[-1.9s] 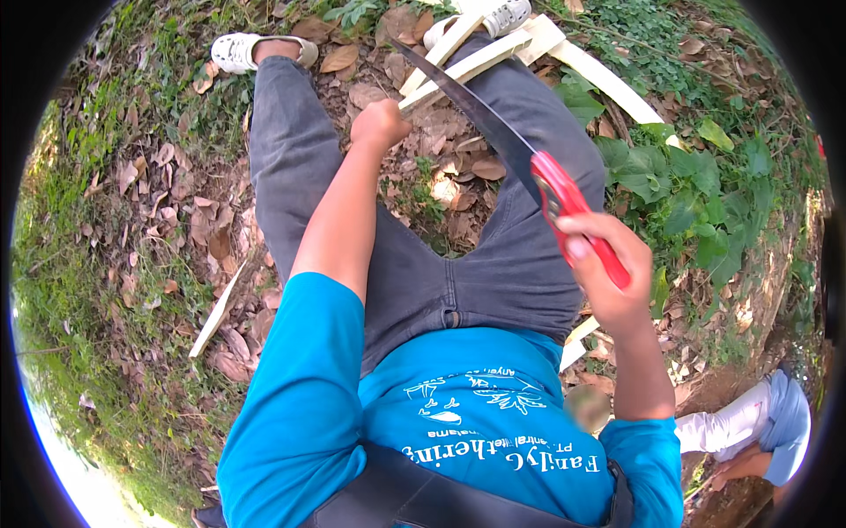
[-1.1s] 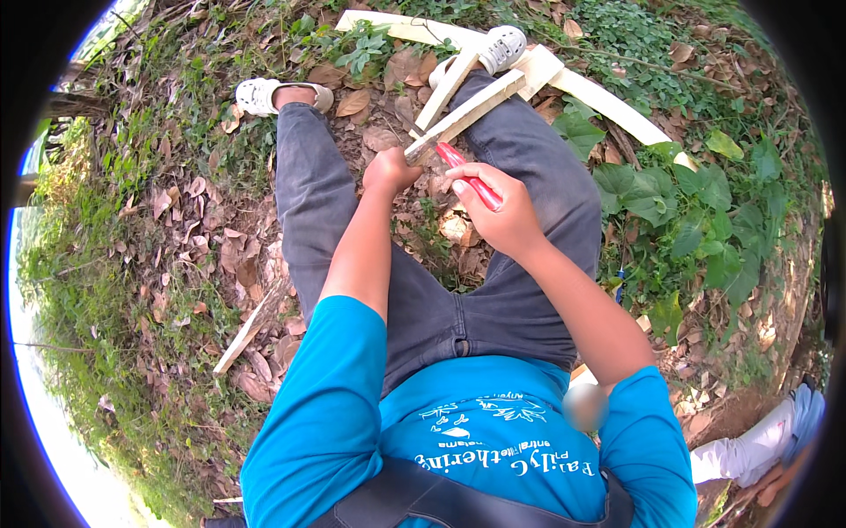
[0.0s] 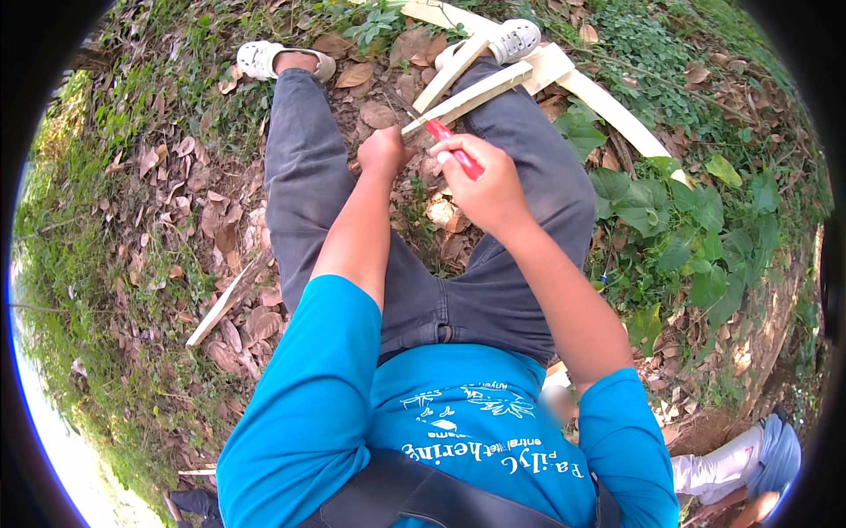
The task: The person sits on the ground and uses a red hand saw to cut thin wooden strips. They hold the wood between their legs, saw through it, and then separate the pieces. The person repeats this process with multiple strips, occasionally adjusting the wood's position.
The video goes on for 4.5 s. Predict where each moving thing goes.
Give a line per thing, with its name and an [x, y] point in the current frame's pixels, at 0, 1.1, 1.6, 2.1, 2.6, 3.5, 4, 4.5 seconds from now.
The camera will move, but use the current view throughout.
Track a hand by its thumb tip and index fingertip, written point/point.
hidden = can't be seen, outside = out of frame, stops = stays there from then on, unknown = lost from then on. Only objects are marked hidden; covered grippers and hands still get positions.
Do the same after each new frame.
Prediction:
hand saw with red handle: [434, 128] [484, 186] [440, 141] [479, 177] [448, 142] [471, 170] [447, 144] [439, 128]
right hand: [445, 158]/[440, 152] [529, 253]/[521, 243] [467, 186]/[457, 179] [521, 245]/[512, 235] [474, 189]/[464, 180] [503, 227]/[493, 218] [474, 192]/[465, 185] [469, 161]/[460, 157]

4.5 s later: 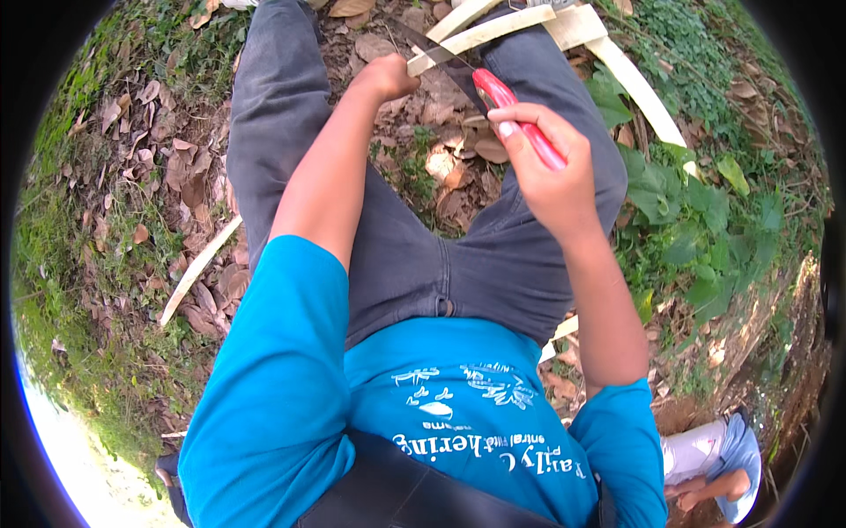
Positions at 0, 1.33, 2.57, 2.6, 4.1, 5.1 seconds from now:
hand saw with red handle: [473, 83] [455, 78] [458, 84] [460, 83] [472, 89] [490, 115]
right hand: [505, 130]/[494, 123] [471, 116]/[458, 101] [483, 135]/[472, 124] [484, 134]/[473, 123] [502, 139]/[490, 130] [520, 180]/[506, 165]

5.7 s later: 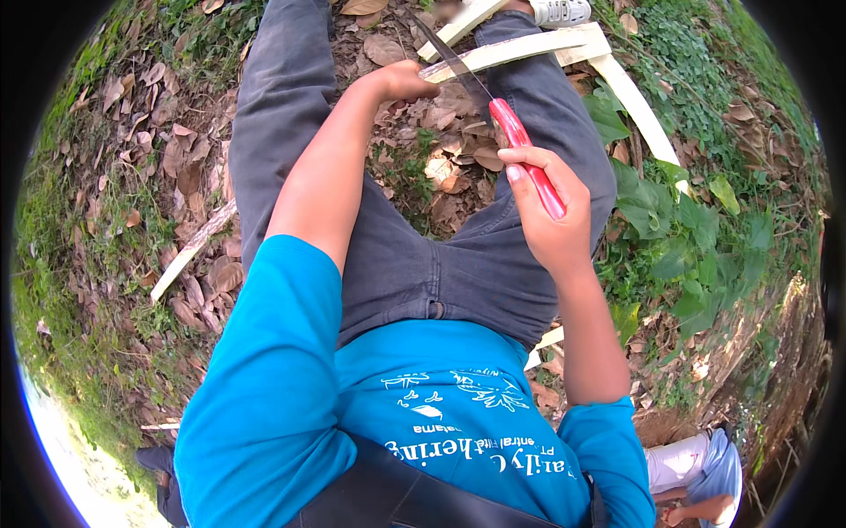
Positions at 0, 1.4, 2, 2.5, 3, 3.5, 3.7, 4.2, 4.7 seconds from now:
hand saw with red handle: [489, 103] [497, 113] [485, 80] [488, 78] [482, 103] [486, 87] [534, 143] [513, 108] [539, 131]
long narrow wooden strip: [434, 73] [438, 75] [439, 76] [437, 78] [437, 75] [447, 71] [448, 71] [451, 75] [380, 105]
left hand: [435, 95]/[419, 96] [437, 94]/[418, 93] [438, 94]/[418, 90] [439, 96]/[423, 86] [436, 98]/[422, 92] [436, 87]/[425, 74] [434, 89]/[424, 76] [442, 93]/[428, 79] [357, 128]/[364, 103]
right hand: [515, 168]/[505, 157] [525, 181]/[517, 172] [515, 124]/[503, 114] [509, 134]/[499, 120] [496, 172]/[489, 158] [506, 145]/[499, 132] [571, 229]/[565, 214] [544, 171]/[537, 160] [531, 182]/[527, 161]

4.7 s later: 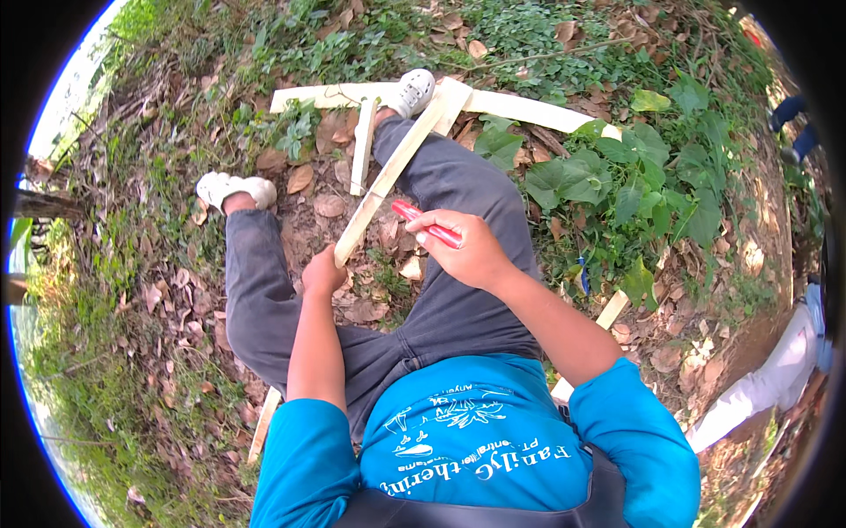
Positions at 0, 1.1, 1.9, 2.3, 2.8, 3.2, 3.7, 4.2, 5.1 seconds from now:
hand saw with red handle: [399, 207] [479, 97] [560, 259] [555, 261] [555, 261] [555, 261] hidden hidden hidden
long narrow wooden strip: [346, 246] [357, 225] hidden hidden hidden [353, 230] [370, 245] [360, 245] [358, 246]
long flat wooden plank: [478, 102] [478, 102] [478, 102] [478, 102] [478, 102] [478, 102] [478, 102] [450, 99] [427, 109]
short wide wooden board: [449, 106] [449, 106] [449, 106] [449, 106] [449, 106] [449, 106] [449, 106] [456, 148] [460, 155]
left hand: [339, 269]/[336, 250] [355, 244]/[346, 233] [344, 261]/[334, 247] [338, 262]/[326, 248] [343, 251]/[332, 237] [353, 258]/[344, 237] [358, 266]/[358, 242] [354, 259]/[350, 245] [356, 257]/[351, 245]
right hand: [424, 238]/[413, 228] [556, 56]/[528, 50] [530, 322]/[530, 299] [561, 376]/[573, 369] [546, 377]/[561, 370] [581, 275]/[589, 270] [489, 147]/[496, 130] [459, 128]/[473, 95] [452, 103]/[475, 104]

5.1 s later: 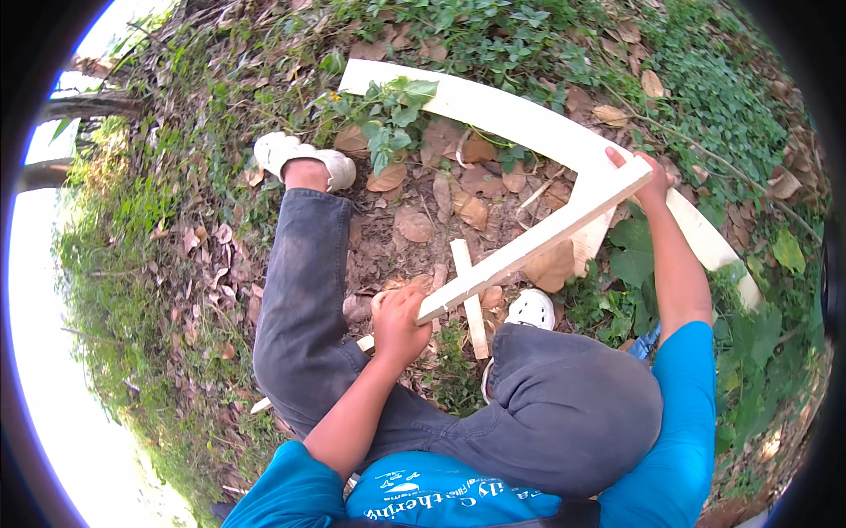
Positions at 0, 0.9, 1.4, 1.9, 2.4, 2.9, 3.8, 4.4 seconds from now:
long narrow wooden strip: [434, 305] [442, 324] [455, 320] [448, 320] [451, 321] [436, 284] [428, 251] [421, 261]
long flat wooden plank: [575, 143] [558, 219] [525, 260] [486, 236] [482, 224] [475, 193] [450, 223] [500, 213]
short wide wooden board: [591, 224] [638, 277] [584, 299] [537, 236] [535, 223] [512, 187] [527, 205] [546, 206]
left hand: [426, 316]/[425, 302] [432, 333]/[434, 318] [442, 331]/[446, 312] [437, 331]/[441, 311] [437, 332]/[442, 314] [428, 298]/[428, 284] [420, 267]/[418, 252] [415, 274]/[411, 253]
right hand: [609, 155]/[631, 161] [643, 227]/[656, 217] [577, 250]/[591, 232] [546, 232]/[559, 214] [545, 202]/[547, 210] [523, 166]/[531, 174] [542, 203]/[544, 205] [558, 202]/[563, 207]

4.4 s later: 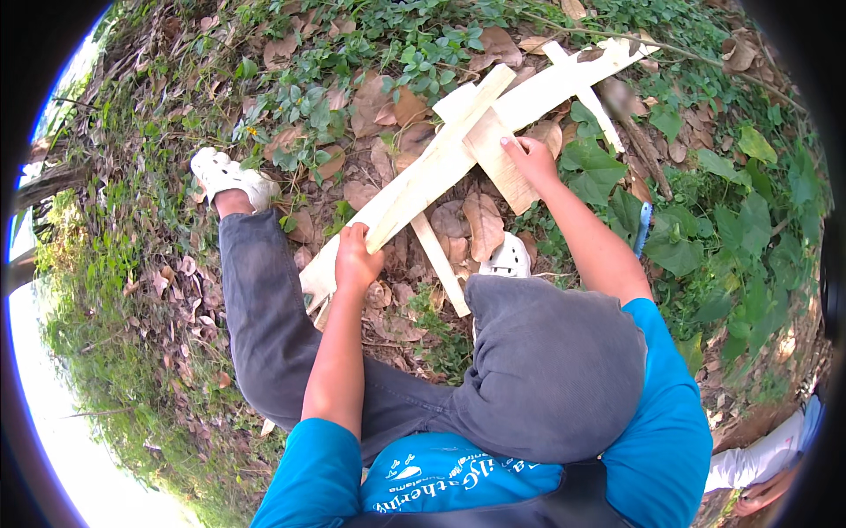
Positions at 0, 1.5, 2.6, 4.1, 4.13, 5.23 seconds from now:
long narrow wooden strip: [378, 235] [377, 228] [371, 244] [395, 220] [391, 222] [386, 210]
short wide wooden board: [492, 149] [491, 106] stops
short narrow wooden stick: [439, 261] [439, 264] [457, 147] hidden hidden [435, 145]
left hand: [376, 250]/[366, 231] [377, 241]/[369, 220] [375, 256]/[366, 236] [403, 237]/[383, 223] [402, 238]/[382, 224] [396, 229]/[386, 221]
right hand: [502, 140]/[509, 146] [430, 266]/[457, 254] [473, 178]/[493, 166] [577, 271]/[583, 267] [574, 269]/[580, 265] [591, 329]/[599, 325]

